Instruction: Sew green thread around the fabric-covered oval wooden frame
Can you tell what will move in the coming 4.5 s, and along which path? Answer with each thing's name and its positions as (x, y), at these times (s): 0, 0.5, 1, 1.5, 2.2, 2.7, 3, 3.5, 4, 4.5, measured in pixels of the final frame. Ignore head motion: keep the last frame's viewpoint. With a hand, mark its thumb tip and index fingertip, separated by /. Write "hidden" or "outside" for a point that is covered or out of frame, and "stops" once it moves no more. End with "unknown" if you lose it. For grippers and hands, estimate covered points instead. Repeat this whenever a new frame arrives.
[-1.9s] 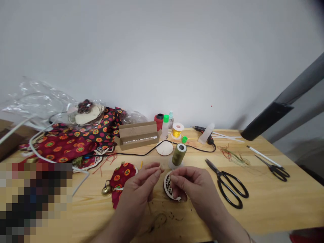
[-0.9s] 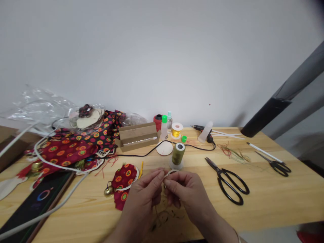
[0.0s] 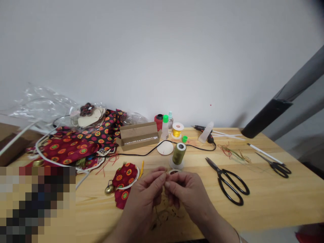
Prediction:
length of green thread: (165, 178) (169, 176) (169, 172) (169, 170) (170, 172) (163, 189) (162, 182) (162, 183) (167, 174) (168, 173)
sewing needle: hidden (169, 173) (168, 170) (168, 170) (170, 172) (161, 163) (163, 163) (162, 164) (167, 167) (169, 167)
left hand: (168, 175)/(169, 174) (174, 177)/(176, 179) (170, 173)/(173, 185) (171, 173)/(173, 180) (173, 177)/(176, 181) (166, 169)/(166, 171) (168, 171)/(167, 172) (167, 172)/(169, 173) (170, 173)/(174, 181) (170, 175)/(174, 181)
right hand: (162, 181)/(162, 189) (169, 174)/(168, 172) (172, 169)/(175, 173) (171, 164)/(174, 169) (171, 165)/(172, 168) (180, 184)/(170, 181) (167, 198)/(157, 192) (166, 189)/(161, 192) (171, 174)/(170, 178) (169, 171)/(167, 172)

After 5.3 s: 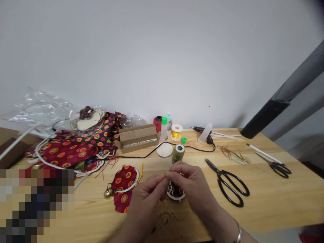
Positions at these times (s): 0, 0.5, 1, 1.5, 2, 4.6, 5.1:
length of green thread: (167, 175) (168, 180) (168, 171) (167, 167) (165, 165) (151, 185) (166, 171)
sewing needle: (169, 168) (170, 167) (167, 164) (166, 160) (164, 158) (145, 175) (135, 165)
left hand: (170, 178)/(174, 185) (157, 166)/(159, 160) (172, 169)/(177, 173) (168, 165)/(171, 166) (166, 165)/(168, 165) (150, 179)/(153, 183) (145, 171)/(145, 166)
right hand: (166, 174)/(168, 179) (173, 168)/(174, 171) (168, 165)/(170, 174) (171, 164)/(165, 159) (161, 170)/(158, 172) (155, 190)/(146, 196) (191, 169)/(194, 178)

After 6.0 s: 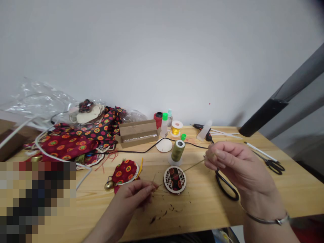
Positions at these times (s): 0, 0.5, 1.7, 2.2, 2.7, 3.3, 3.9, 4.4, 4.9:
length of green thread: (180, 173) (198, 169) (182, 153) (166, 151) (163, 154) (162, 153) (168, 159) (163, 167) (179, 165)
left hand: (155, 186)/(157, 188) (158, 205)/(156, 220) (172, 163)/(176, 169) (161, 150)/(165, 149) (159, 148)/(163, 148) (154, 151)/(160, 151) (158, 168)/(161, 175) (144, 178)/(145, 181) (145, 185)/(146, 168)
right hand: (216, 152)/(216, 161) (213, 156)/(212, 164) (191, 145)/(190, 154) (175, 152)/(171, 154) (170, 155)/(165, 157) (173, 154)/(170, 156) (179, 152)/(179, 161) (185, 153)/(184, 161) (182, 158)/(182, 165)

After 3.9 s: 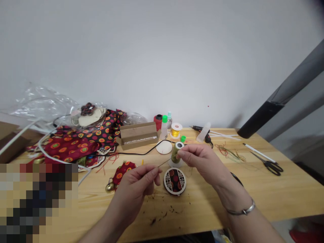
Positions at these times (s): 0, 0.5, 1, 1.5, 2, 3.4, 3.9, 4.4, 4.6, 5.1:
large black scissors: (235, 178) (235, 178) (235, 178) (235, 178) (235, 178) (235, 178) (235, 178) (223, 176) (221, 176) (221, 179)
length of green thread: (168, 161) (163, 168) (179, 166) (170, 166) (171, 170) (167, 173) stops
left hand: (159, 169)/(161, 176) (145, 179)/(146, 182) (146, 186)/(146, 169) (174, 166)/(179, 168) (174, 173)/(175, 177) (168, 172)/(163, 184) (167, 171)/(168, 170) (168, 171)/(169, 175) stops
right hand: (178, 153)/(179, 162) (185, 154)/(184, 162) (182, 159)/(181, 166) (172, 168)/(175, 178) (175, 166)/(175, 172) (169, 174)/(166, 176) (174, 166)/(173, 173) (204, 165)/(199, 160) (223, 179)/(219, 174) (218, 183)/(216, 176)

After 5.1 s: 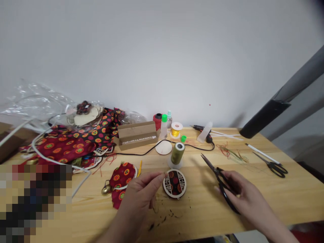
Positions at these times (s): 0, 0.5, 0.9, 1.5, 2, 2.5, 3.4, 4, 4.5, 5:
large black scissors: (223, 182) (195, 201) (190, 197) (190, 198) (196, 233) (227, 177) (223, 176) stops
length of green thread: (165, 174) (166, 177) (165, 180) (165, 181) (164, 177) (164, 177) (164, 177) (165, 170) (185, 144) (182, 167)
sewing needle: hidden hidden hidden hidden hidden hidden hidden (170, 159) (209, 106) (203, 158)
left hand: (166, 174)/(167, 177) (170, 179)/(171, 180) (172, 184)/(177, 186) (171, 184)/(177, 186) (165, 177)/(166, 178) (162, 174)/(165, 178) stops
right hand: (220, 186)/(217, 178) (196, 223)/(189, 210) (184, 216)/(184, 205) (184, 213)/(184, 203) outside (228, 179)/(230, 181) (187, 172)/(182, 172) (175, 159)/(170, 163) (211, 105)/(211, 105) (212, 161)/(211, 168)

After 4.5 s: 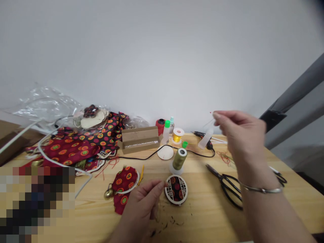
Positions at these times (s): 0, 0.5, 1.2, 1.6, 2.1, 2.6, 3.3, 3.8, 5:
length of green thread: (189, 150) (187, 172) (169, 187) (166, 192) (164, 196) (170, 187) (169, 187) (171, 187) (172, 185)
sewing needle: (213, 115) (207, 164) (171, 188) (169, 198) (167, 205) (173, 185) (169, 187) (171, 183) (173, 183)
left hand: (166, 181)/(167, 187) (167, 180)/(169, 185) (167, 182)/(170, 185) (165, 181)/(168, 183) (163, 181)/(165, 184) (169, 189)/(173, 194) (171, 185)/(172, 192) (172, 188)/(173, 197) (173, 188)/(181, 189)
right hand: (215, 114)/(214, 114) (216, 167)/(214, 174) (174, 190)/(170, 194) (171, 199)/(167, 204) (170, 206)/(166, 211) (173, 184)/(171, 183) (170, 189)/(168, 189) (171, 189)/(169, 178) (176, 183)/(176, 188)

